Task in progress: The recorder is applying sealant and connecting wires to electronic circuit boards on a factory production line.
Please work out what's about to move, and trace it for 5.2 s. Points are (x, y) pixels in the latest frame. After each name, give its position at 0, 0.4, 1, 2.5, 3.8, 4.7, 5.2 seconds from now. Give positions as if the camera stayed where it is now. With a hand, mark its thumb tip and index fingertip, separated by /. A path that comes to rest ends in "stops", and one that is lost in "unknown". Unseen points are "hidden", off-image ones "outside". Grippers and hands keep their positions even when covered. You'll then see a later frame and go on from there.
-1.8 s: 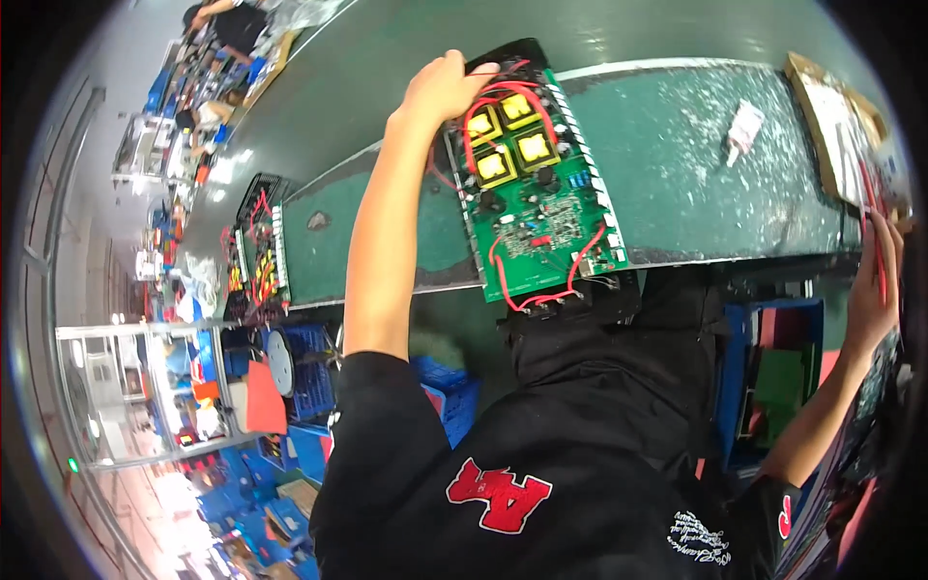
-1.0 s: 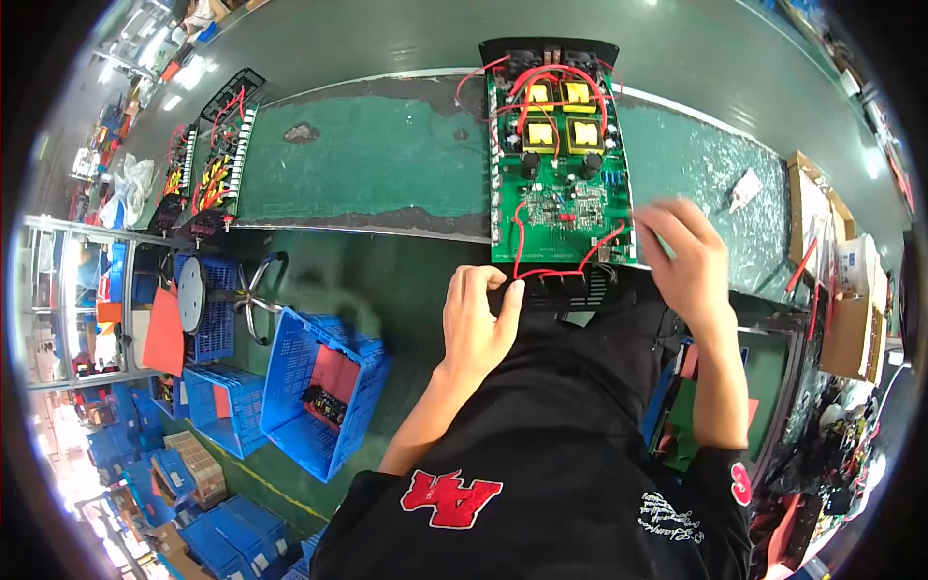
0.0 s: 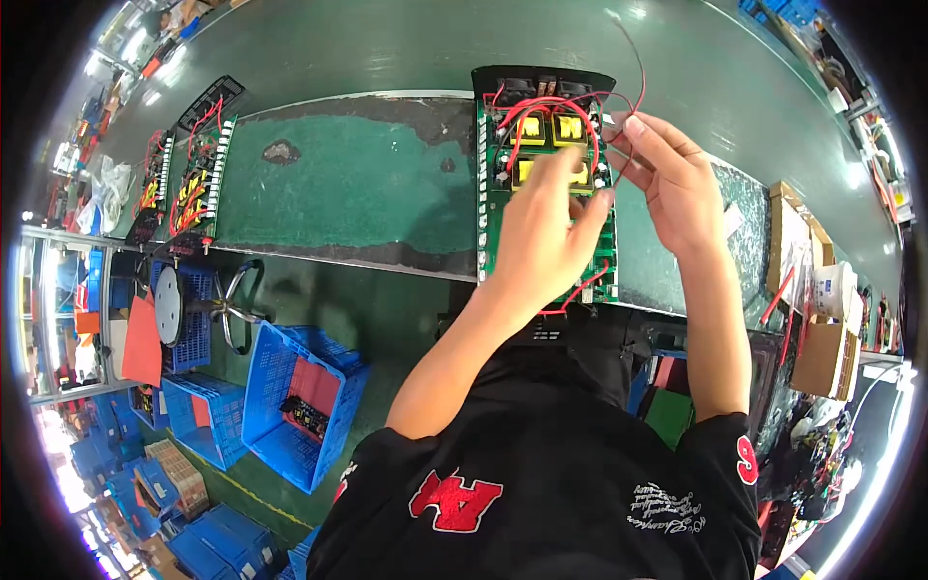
left hand: (602, 187)/(590, 162) (625, 227)/(621, 206) (607, 222)/(611, 219) (515, 193)/(511, 192) (543, 206)/(552, 212) (494, 238)/(490, 234) (489, 230)/(485, 224)
right hand: (641, 122)/(621, 114) (658, 143)/(636, 131) (646, 227)/(646, 210) (694, 162)/(686, 145) (565, 216)/(564, 205) (550, 235)/(538, 222) (548, 233)/(545, 222)

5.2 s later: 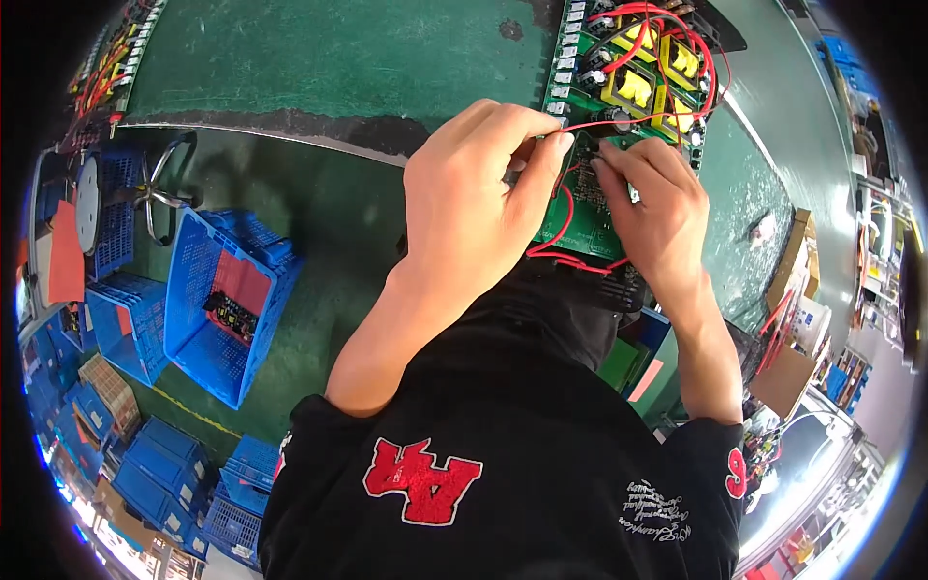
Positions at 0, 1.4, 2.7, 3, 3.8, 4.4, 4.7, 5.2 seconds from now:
left hand: (556, 138)/(552, 127) (573, 149)/(565, 138) (658, 248)/(659, 224) (652, 237)/(666, 224) (618, 114)/(596, 107) (629, 115)/(607, 104) (629, 120)/(609, 108) (494, 246)/(471, 233)
right hand: (611, 164)/(615, 150) (619, 168)/(607, 149) (663, 242)/(673, 222) (667, 241)/(662, 231) (615, 159)/(618, 147) (616, 157)/(620, 150) (609, 171)/(611, 161) (777, 207)/(781, 229)

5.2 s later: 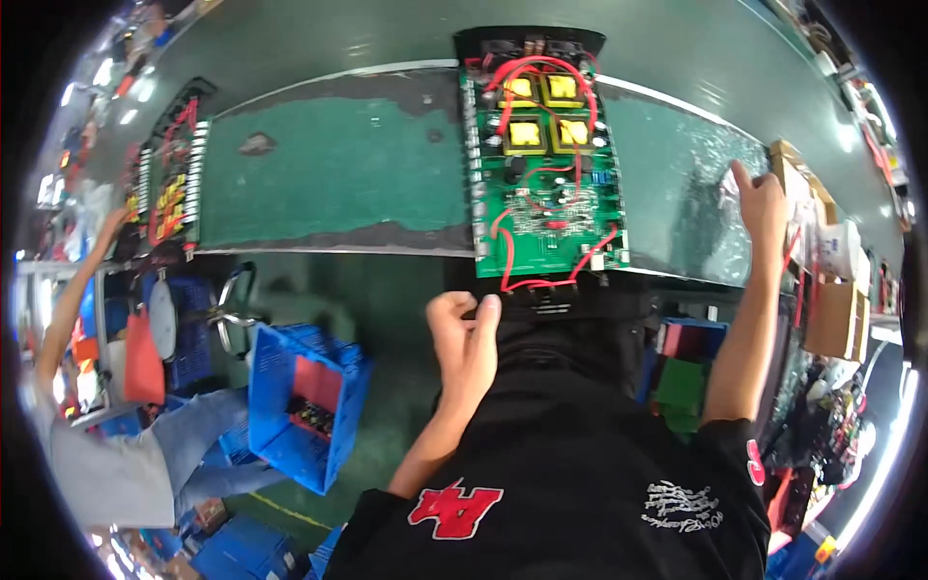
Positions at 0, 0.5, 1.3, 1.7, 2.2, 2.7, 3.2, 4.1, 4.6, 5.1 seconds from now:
green circuit board assembly with yellow transformers: (545, 167) (544, 165) (503, 152) (494, 162) (551, 178) (550, 181) (542, 186) (521, 184) (581, 159) (539, 152)
white sealant tube: (729, 186) (722, 104) (603, 60) (626, 74) (703, 274) (748, 197) (735, 214) (686, 139) (676, 100) (637, 116)
left hand: (491, 301)/(472, 297) (531, 267)/(514, 255) (436, 219)/(440, 253) (397, 193)/(392, 229) (466, 112)/(455, 103) (571, 284)/(561, 302) (606, 288)/(614, 307) (393, 283)/(436, 293) (569, 167)/(562, 113) (553, 201)/(564, 164)
right hand: (735, 163)/(754, 182) (709, 107)/(702, 100) (593, 61)/(594, 65) (621, 68)/(622, 79) (712, 255)/(696, 254) (756, 176)/(732, 186) (736, 180)/(717, 201) (665, 142)/(649, 130) (657, 105)/(645, 107) (618, 131)/(616, 129)

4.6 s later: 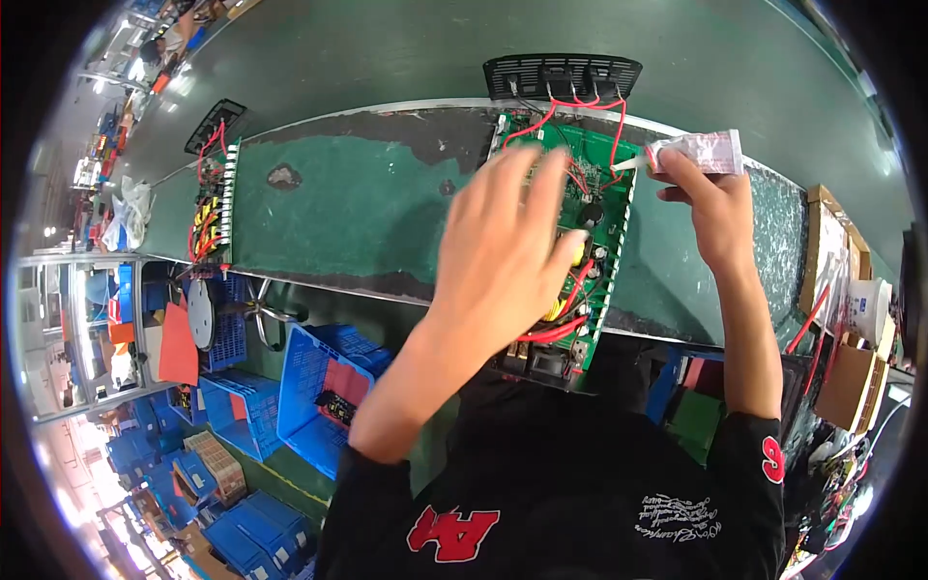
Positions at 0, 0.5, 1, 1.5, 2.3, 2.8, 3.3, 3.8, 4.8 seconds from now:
green circuit board assembly with yellow transformers: (577, 225) (549, 200) (551, 213) (551, 215) (551, 217) (552, 218) (553, 219) (553, 220) (545, 217)
white sealant tube: (693, 154) (659, 178) (655, 187) (655, 187) (658, 192) (654, 202) (668, 198) (661, 180) (739, 174)
left hand: (565, 232)/(559, 176) (556, 257)/(571, 217) (568, 271)/(564, 248) stops
right hand: (675, 154)/(664, 153) (633, 180)/(632, 177) (631, 189)/(630, 183) (629, 189)/(628, 183) (630, 191)/(630, 182) (633, 195)/(629, 183) (641, 194)/(638, 181) (634, 183)/(634, 180) (733, 192)/(723, 187)

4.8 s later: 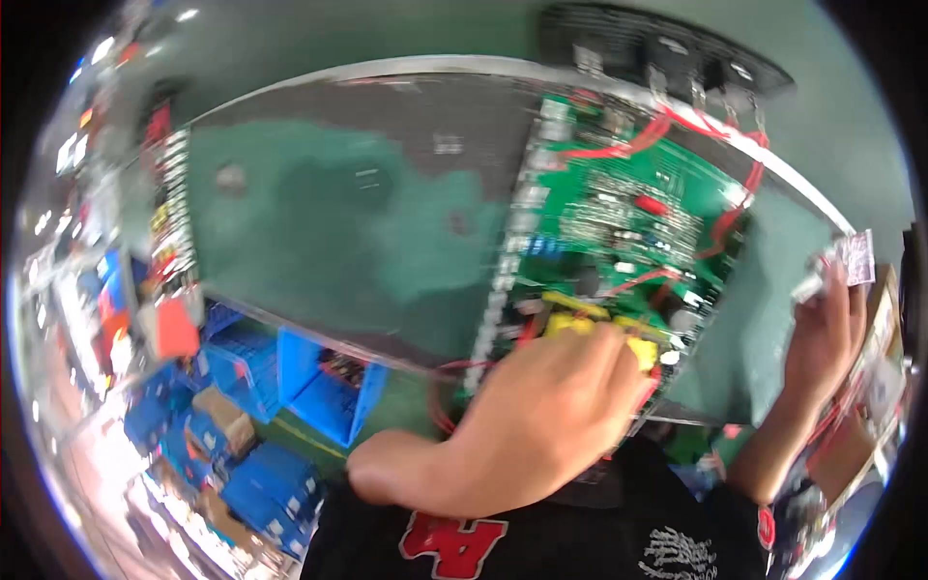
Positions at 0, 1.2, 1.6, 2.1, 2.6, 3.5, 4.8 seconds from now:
green circuit board assembly with yellow transformers: (609, 268) (600, 300) (348, 267) (211, 237) (199, 219) (209, 192) (329, 287)
white sealant tube: (844, 264) hidden hidden (805, 293) stops
left hand: (616, 392)/(617, 373) (563, 367)/(568, 363) (413, 323)/(443, 318) (249, 272)/(270, 243) (207, 269)/(228, 247) (205, 267)/(244, 249) (281, 392)/(294, 385)
right hand: (831, 281)/(822, 267) (586, 460)/(607, 407) (500, 393)/(501, 361) (285, 362)/(277, 304) (234, 339)/(249, 269) (602, 387)/(600, 381) (536, 315)/(531, 304)

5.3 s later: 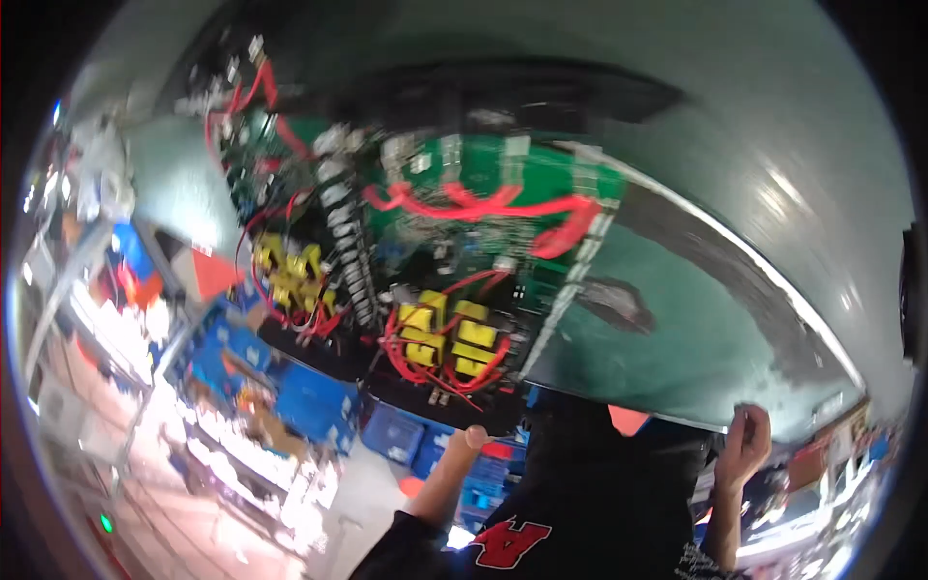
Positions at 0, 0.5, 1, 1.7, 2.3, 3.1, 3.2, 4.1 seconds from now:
green circuit board assembly with yellow transformers: (471, 275) (406, 203) (422, 194) (411, 220) (480, 245) (502, 262) stops
white sealant tube: (826, 397) (826, 397) (826, 397) (833, 412) (568, 404) (541, 305) stops
left hand: (436, 421)/(425, 407) (428, 309)/(453, 290) (431, 294)/(446, 283) (435, 345)/(428, 325) (461, 383)/(459, 366) (468, 416)/(466, 359) (468, 416)/(466, 363) (469, 417)/(472, 370)
right hand: (745, 414)/(745, 409) (743, 479)/(742, 478) (768, 435)/(767, 430) (827, 395)/(819, 387) (566, 354)/(570, 333) (550, 269)/(553, 252) (549, 270)/(550, 251) (546, 274)/(549, 258)

